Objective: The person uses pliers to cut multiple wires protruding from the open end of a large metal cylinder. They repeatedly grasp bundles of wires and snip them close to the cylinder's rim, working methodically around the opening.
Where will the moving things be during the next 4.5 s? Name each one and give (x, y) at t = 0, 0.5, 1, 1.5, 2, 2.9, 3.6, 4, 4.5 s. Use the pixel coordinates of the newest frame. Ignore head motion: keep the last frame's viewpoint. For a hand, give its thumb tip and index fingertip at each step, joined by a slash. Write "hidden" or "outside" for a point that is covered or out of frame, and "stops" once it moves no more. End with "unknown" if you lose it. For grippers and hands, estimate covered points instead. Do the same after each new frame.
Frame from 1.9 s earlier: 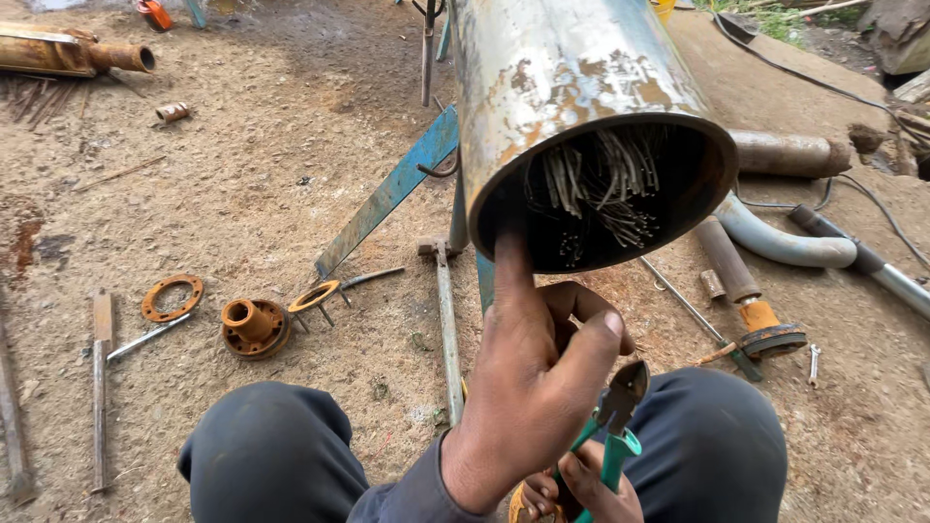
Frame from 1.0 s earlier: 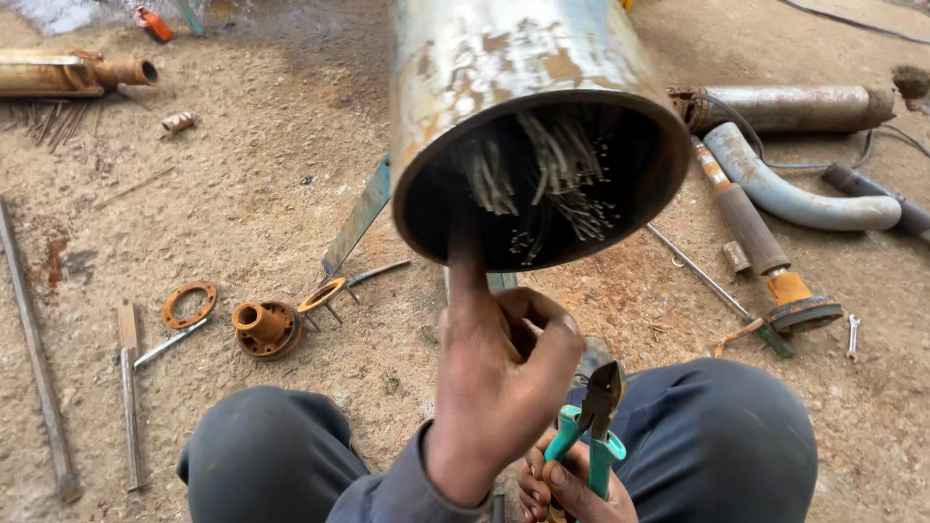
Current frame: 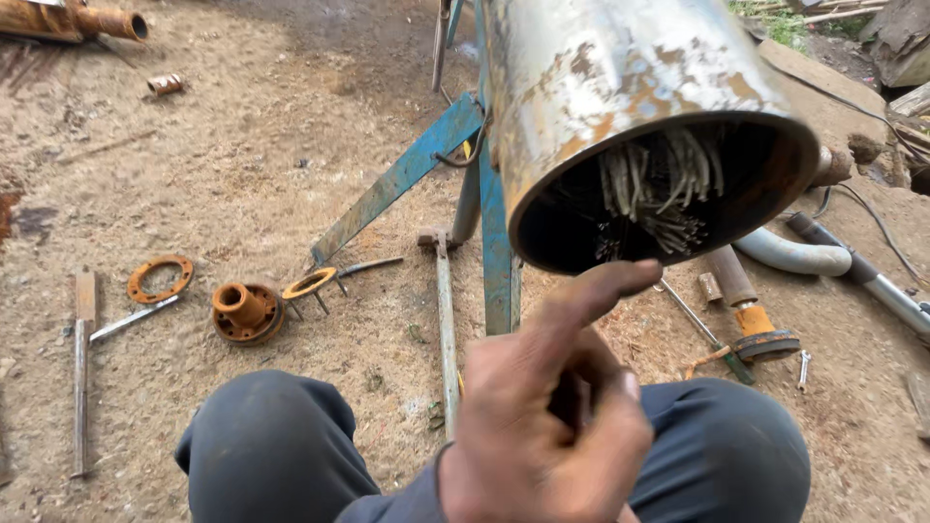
green-handled cutting pliers: (599, 413) (599, 337) (599, 335) (572, 283) (577, 337) (538, 398) (559, 462) (562, 478) (530, 460)
left hand: (614, 383)/(626, 247) (388, 371)/(365, 290) (423, 368)/(416, 302) (636, 331)/(626, 227) (601, 340)/(602, 188) (599, 334)/(606, 193) (615, 316)/(550, 203) (639, 340)/(551, 211) (639, 355)/(641, 155)
right hand: (549, 506)/(526, 435) (652, 421)/(505, 336) (628, 412)/(524, 344) (524, 407)/(520, 377) (547, 431)/(522, 382) (488, 402)/(462, 395) (522, 495)/(509, 474) (515, 493)/(506, 466) (491, 498)/(487, 459)

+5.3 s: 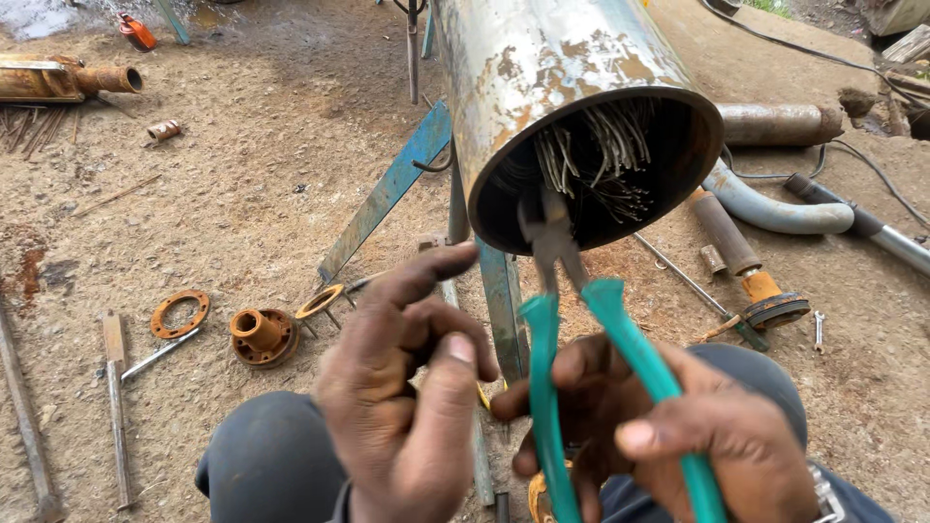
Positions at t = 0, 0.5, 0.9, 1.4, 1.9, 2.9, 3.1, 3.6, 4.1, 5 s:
green-handled cutting pliers: (589, 341) (605, 300) (562, 315) (543, 324) (577, 415) (583, 341) (568, 309) (585, 302) (524, 324) (594, 432)
left hand: (447, 339)/(454, 245) (440, 330)/(451, 260) (482, 344)/(503, 283) (524, 338)/(487, 229) (566, 295)/(566, 101) (417, 309)/(431, 250) (373, 310)/(387, 250) (413, 314)/(432, 268) (375, 322)/(392, 281) (576, 311)/(531, 206)
right hand: (622, 424)/(540, 369) (680, 300)/(524, 277) (582, 380)/(548, 319) (561, 386)/(538, 326) (566, 479)/(557, 440) (674, 462)/(548, 366) (629, 378)/(500, 279) (633, 375)/(576, 312) (524, 421)/(521, 359) (573, 509)/(589, 479)

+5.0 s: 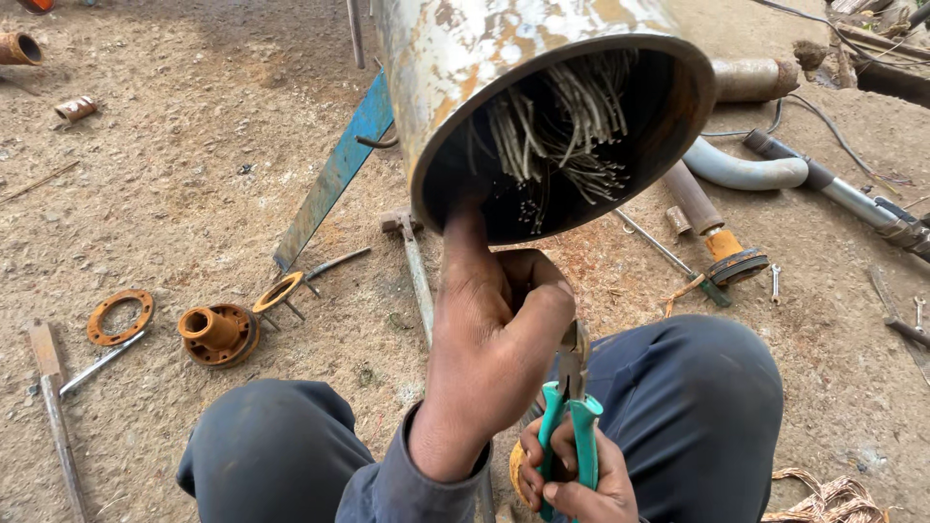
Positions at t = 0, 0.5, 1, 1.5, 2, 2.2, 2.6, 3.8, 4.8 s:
green-handled cutting pliers: (570, 411) (554, 431) (533, 365) (548, 294) (536, 303) (480, 306) (495, 334) (463, 343) (557, 299)
left hand: (544, 299)/(490, 183) (557, 267)/(526, 189) (263, 392)/(191, 193) (278, 419)/(245, 260) (310, 413)/(284, 267) (409, 369)/(419, 237) (511, 291)/(528, 160) (656, 236)/outside outside/(373, 238)
right hand: (551, 491)/(567, 459) (530, 488)/(534, 448) (595, 494)/(485, 382) (634, 354)/(479, 266) (566, 382)/(536, 312) (467, 407)/(473, 365) (479, 383)/(472, 338) (448, 423)/(446, 360) (618, 340)/(488, 326)

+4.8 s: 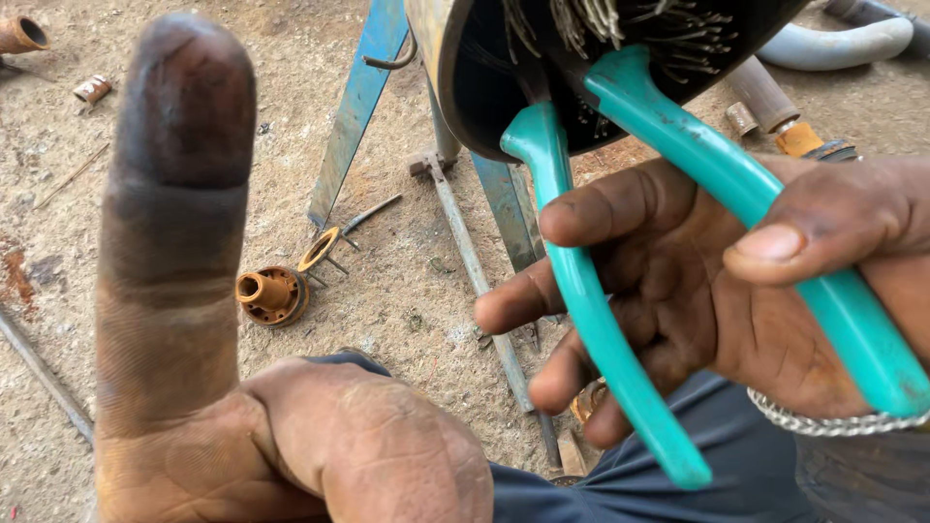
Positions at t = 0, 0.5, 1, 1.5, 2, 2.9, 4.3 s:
green-handled cutting pliers: (654, 203) (620, 249) (611, 343) (576, 402) (565, 399) (504, 420) (546, 379)
left hand: outside/(397, 145) (570, 302)/(464, 61) (548, 225)/(500, 61) (519, 133)/(496, 149) (545, 212)/(458, 65) (380, 83)/outside (409, 265)/(460, 90)
right hand: (759, 248)/(556, 252) (667, 377)/(649, 322) (635, 404)/(570, 360) (637, 471)/(556, 438) (633, 467)/(555, 435) (541, 466)/(506, 454) (577, 434)/(519, 411)

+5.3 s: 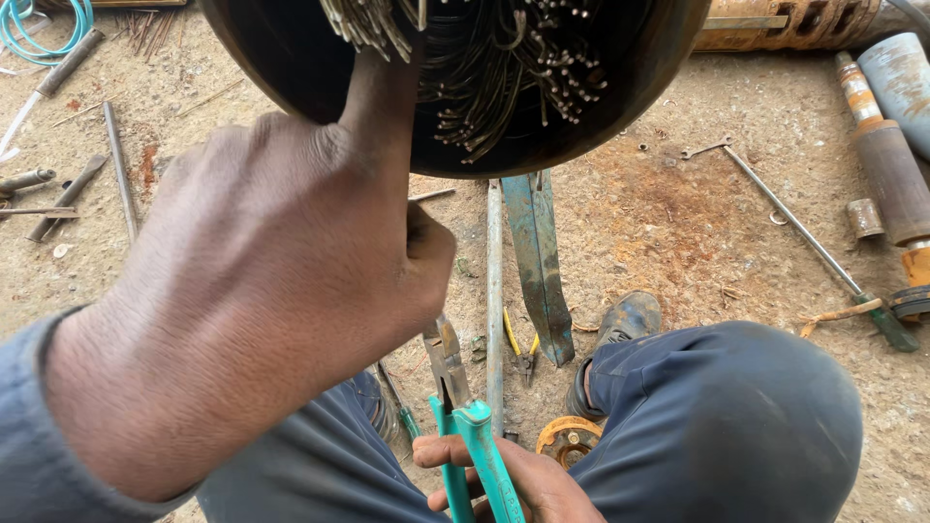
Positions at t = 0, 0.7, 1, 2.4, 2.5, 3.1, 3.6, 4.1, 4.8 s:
green-handled cutting pliers: (465, 429) (434, 424) (445, 423) (475, 426) (464, 431) (460, 424) (513, 373) (384, 258) (395, 234)
left hand: (393, 224)/(360, 80) (444, 173)/(418, 151) (490, 129)/(468, 165) (368, 193)/(363, 85) (389, 200)/(354, 70) (459, 250)/(460, 99) (274, 235)/(265, 92) (305, 276)/(311, 205) (235, 298)/(273, 207)
right hand: (481, 468)/(435, 454) (445, 519)/(410, 453) outside/(415, 444) (477, 461)/(435, 454) (468, 463)/(429, 461) (467, 474)/(434, 460) (521, 435)/(451, 408) (334, 410)/(375, 187) (338, 330)/(386, 271)

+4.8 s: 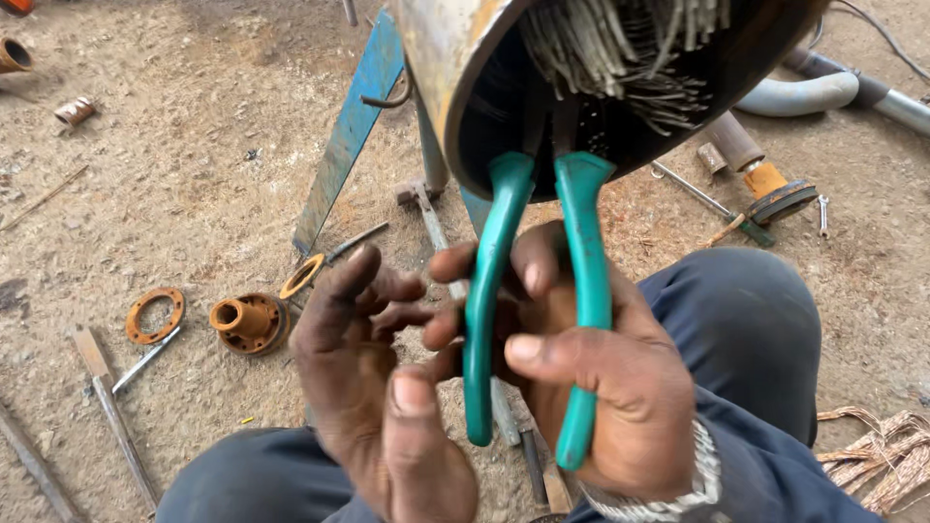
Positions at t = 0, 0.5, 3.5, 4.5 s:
green-handled cutting pliers: (541, 247) (543, 236) (624, 315) (641, 207)
left hand: (397, 359)/(354, 268) (453, 438)/(406, 300) (472, 357)/(470, 290) (707, 295)/(708, 226)
right hand: (530, 345)/(526, 284) (556, 221)/(472, 295) (692, 402)/(590, 401) (707, 197)/(552, 236)

